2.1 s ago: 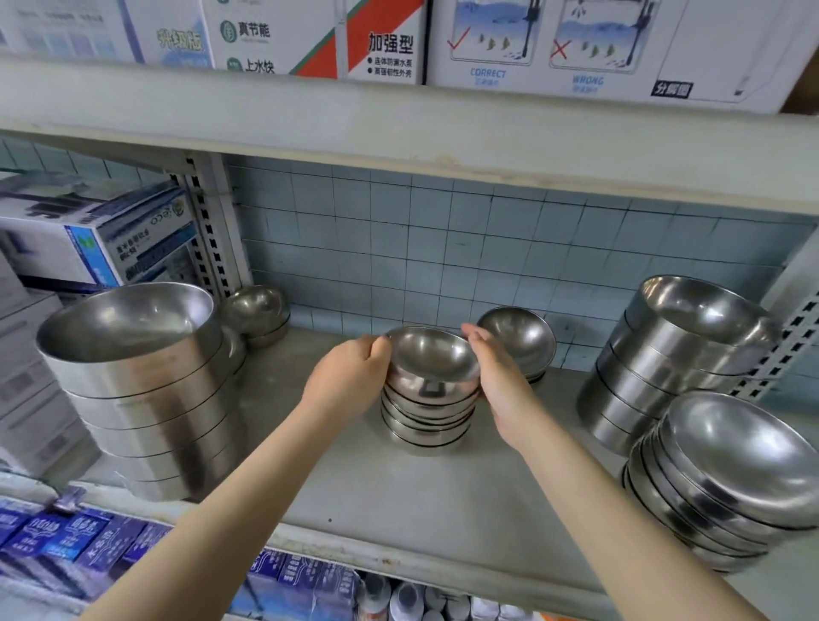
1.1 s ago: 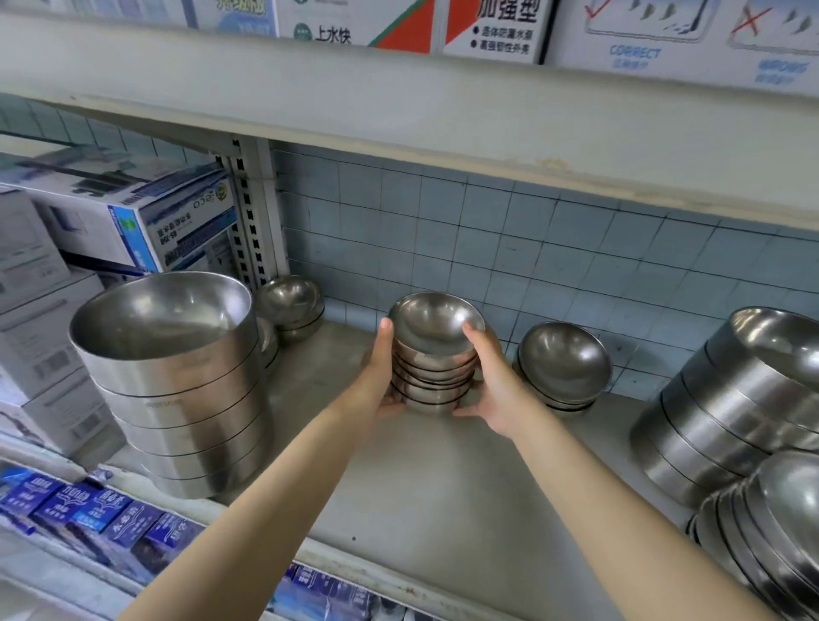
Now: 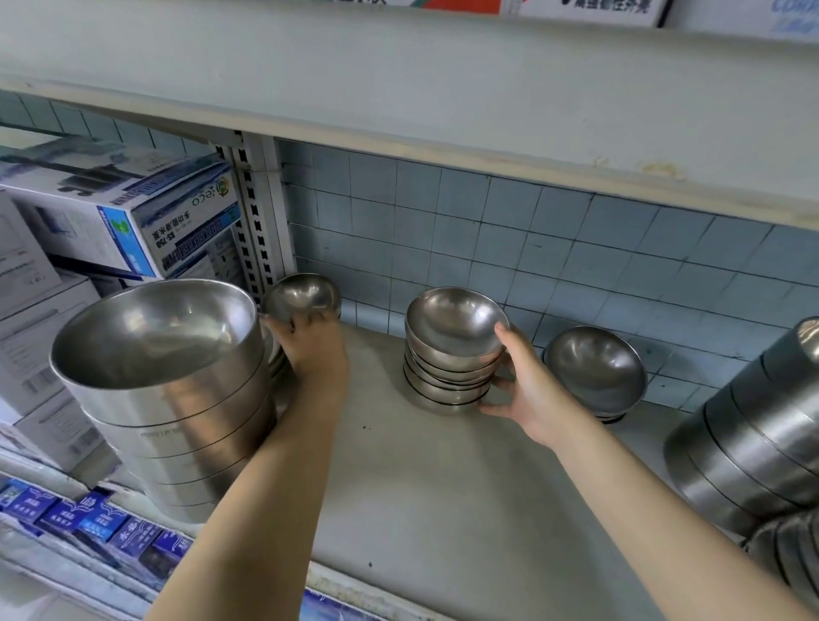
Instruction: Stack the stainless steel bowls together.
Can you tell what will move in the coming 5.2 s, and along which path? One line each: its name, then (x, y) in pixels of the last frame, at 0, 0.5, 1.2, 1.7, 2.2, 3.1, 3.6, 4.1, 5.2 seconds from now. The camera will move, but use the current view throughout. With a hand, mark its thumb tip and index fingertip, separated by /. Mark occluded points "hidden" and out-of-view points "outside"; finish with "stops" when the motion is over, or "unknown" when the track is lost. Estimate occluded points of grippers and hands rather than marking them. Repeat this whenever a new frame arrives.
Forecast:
short stack of shallow steel bowls: (302, 302) (343, 352) (476, 481) (512, 475) (516, 473) (549, 487) (565, 518) (570, 462) (465, 472)
short stack of small steel bowls: (273, 348) (273, 348) (273, 348) (273, 348) (269, 342) (374, 412) (433, 481) (427, 479) (455, 509)
left hand: (322, 338)/(320, 317) (346, 409)/(348, 395) (480, 540)/(479, 512) (373, 403)/(348, 363) (305, 365)/(278, 322) (376, 464)/(396, 427) (444, 545)/(419, 471) (433, 550)/(395, 430) (465, 547)/(427, 426)
right hand: (492, 323)/(482, 327) (497, 325)/(487, 326) (583, 423)/(561, 433) (538, 455)/(534, 438) (543, 451)/(541, 439) (574, 459)/(572, 450) (590, 480)/(608, 470) (625, 471)/(616, 455) (542, 450)/(539, 427)

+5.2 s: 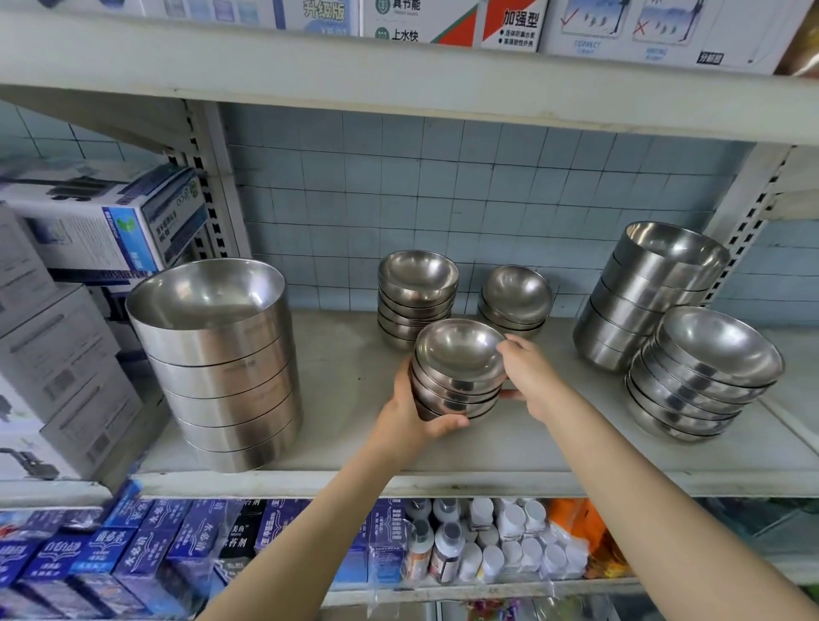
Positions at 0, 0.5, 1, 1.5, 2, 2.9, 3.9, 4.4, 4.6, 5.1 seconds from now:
short stack of shallow steel bowls: (458, 362) (484, 352) (469, 350) (462, 350) (466, 360) (491, 355) (505, 349) (507, 347) (509, 347) (499, 343)
short stack of small steel bowls: (453, 402) (486, 389) (476, 384) (465, 387) (465, 384) (492, 376) (508, 371) (508, 371) (509, 371) (494, 368)
few nested shallow steel bowls: (516, 301) (516, 301) (515, 299) (527, 267) (482, 300) (499, 308) (510, 303) (510, 301) stops
left hand: (468, 421)/(415, 356) (505, 401)/(440, 344) (489, 399)/(434, 343) (478, 398)/(421, 350) (483, 396)/(424, 347) (503, 365)/(447, 314) (519, 348)/(463, 311) (518, 343)/(465, 303) (519, 344)/(464, 305) (475, 347)/(450, 290)
right hand: (501, 345)/(494, 335) (523, 307)/(512, 329) (536, 303)/(553, 309) (546, 293)/(544, 286) (521, 300)/(521, 305) (529, 285)/(508, 296) (553, 287)/(527, 291) (553, 285)/(534, 285) (553, 283)/(537, 279) (543, 262)/(533, 239)

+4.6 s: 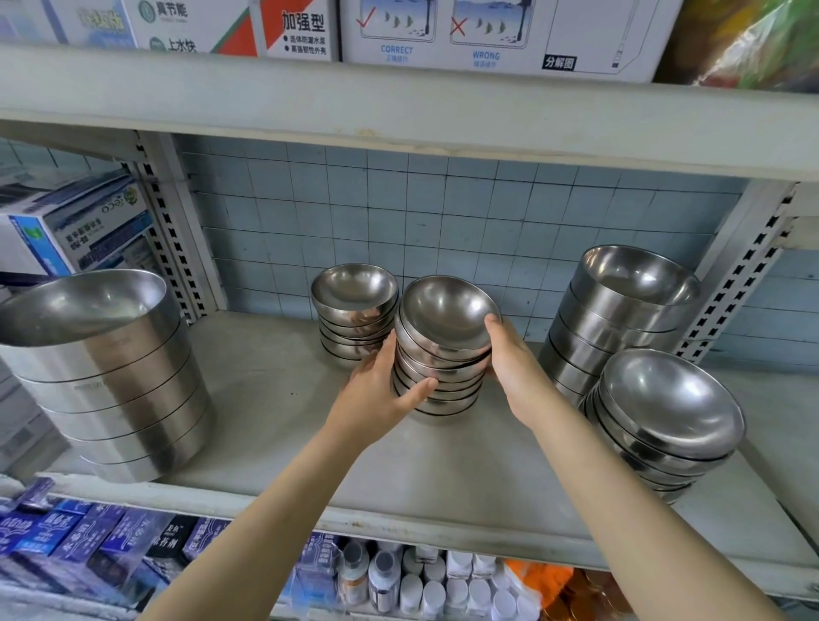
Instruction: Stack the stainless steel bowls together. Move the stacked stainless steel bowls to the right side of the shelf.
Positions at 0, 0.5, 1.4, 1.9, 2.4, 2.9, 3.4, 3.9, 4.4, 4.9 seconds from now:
tall stack of large steel bowls: (105, 376) (105, 376) (105, 376) (114, 374) (147, 362) (417, 504) outside outside outside outside
left hand: (437, 377)/(398, 327) (367, 379)/(349, 314) (5, 406)/(69, 395) (62, 365)/(119, 370) (95, 348)/(166, 364) (303, 469)/(402, 444) outside/(773, 563) outside outside outside
right hand: (488, 311)/(479, 304) (438, 293)/(443, 264) (147, 330)/(171, 355) (137, 339)/(163, 361) (165, 338)/(200, 344) (518, 535)/(498, 438) outside outside outside outside

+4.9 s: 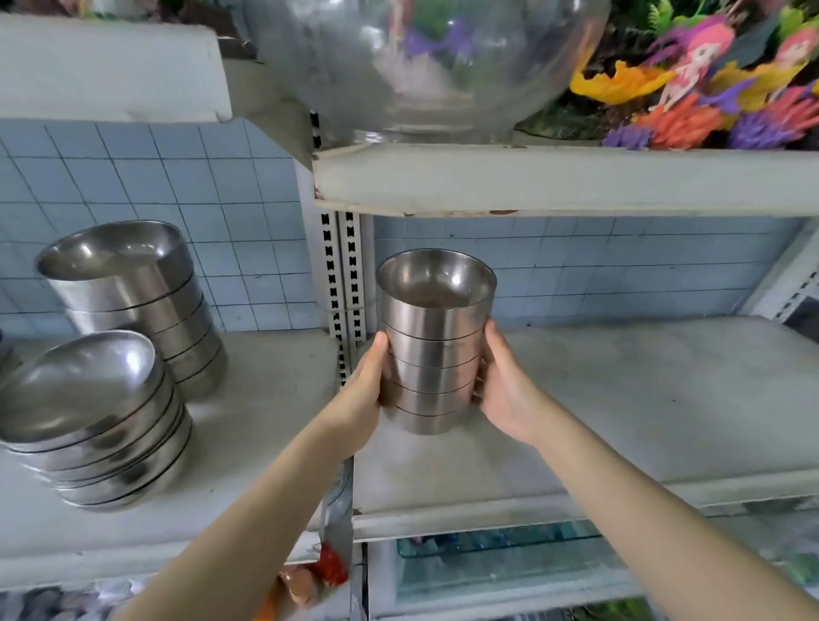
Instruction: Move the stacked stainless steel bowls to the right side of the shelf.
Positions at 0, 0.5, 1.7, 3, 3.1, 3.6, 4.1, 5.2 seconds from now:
tall stack of large steel bowls: (433, 341) (431, 337) (409, 297) stops
left hand: (390, 329)/(411, 333) (392, 334)/(405, 360) (379, 290)/(391, 304) (390, 350)/(392, 335) (378, 362)/(365, 331) (160, 476)/(160, 440) (33, 479)/(28, 420) outside
right hand: (476, 314)/(439, 328) (478, 313)/(461, 325) (434, 282)/(437, 288) (438, 330)/(446, 303) (441, 334)/(444, 305) (303, 388)/(307, 346) (102, 401)/(176, 360) outside

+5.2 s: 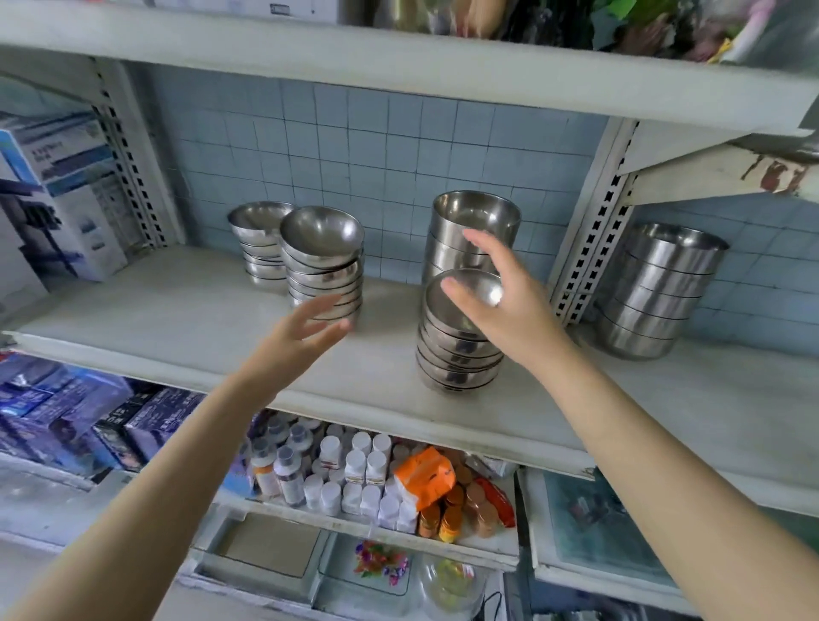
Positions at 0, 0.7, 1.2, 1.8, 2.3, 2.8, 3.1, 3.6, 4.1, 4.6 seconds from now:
short stack of shallow steel bowls: (325, 289) (325, 289) (325, 289) (284, 298) (271, 298) stops
short stack of small steel bowls: (333, 315) (333, 315) (333, 315) (286, 323) (275, 323) stops
few nested shallow steel bowls: (321, 245) (321, 245) (321, 245) (281, 245) (267, 246) stops
stack of wide shallow steel bowls: (458, 330) (458, 330) (458, 330) (458, 330) (458, 330) (458, 330) (461, 327) (385, 305) (369, 294) (364, 293)
left hand: (352, 321)/(346, 297) (185, 289)/(200, 264) (275, 260)/(274, 254) (244, 267)/(247, 262) (226, 304)/(247, 317) (391, 323)/(397, 320) (428, 319)/(417, 317) (353, 296)/(342, 298) (339, 289)/(324, 292) (414, 322)/(415, 323)
right hand: (446, 279)/(461, 232) (244, 256)/(282, 221) (326, 240)/(352, 239) (293, 253)/(304, 247) (330, 272)/(370, 270) (535, 343)/(512, 347) (507, 327)/(486, 335) (420, 302)/(414, 308) (405, 290)/(406, 295) (511, 277)/(507, 284)

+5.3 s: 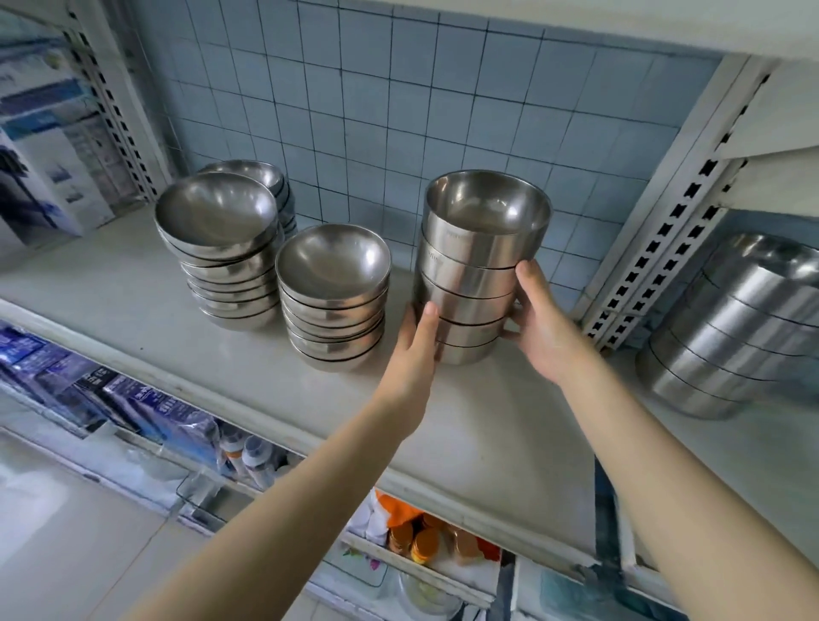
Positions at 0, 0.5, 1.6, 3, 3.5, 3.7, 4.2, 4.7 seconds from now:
tall stack of large steel bowls: (475, 266) (496, 319) (490, 321) (494, 320) (654, 395) (818, 464) outside outside
left hand: (442, 299)/(424, 296) (444, 345)/(438, 342) (464, 298)/(441, 258) (467, 415)/(444, 328) (597, 493)/(582, 379) (764, 575)/(706, 425) outside outside
right hand: (508, 260)/(493, 247) (549, 329)/(534, 293) (584, 230)/(550, 239) (574, 260)/(526, 257) outside/(721, 327) outside outside outside

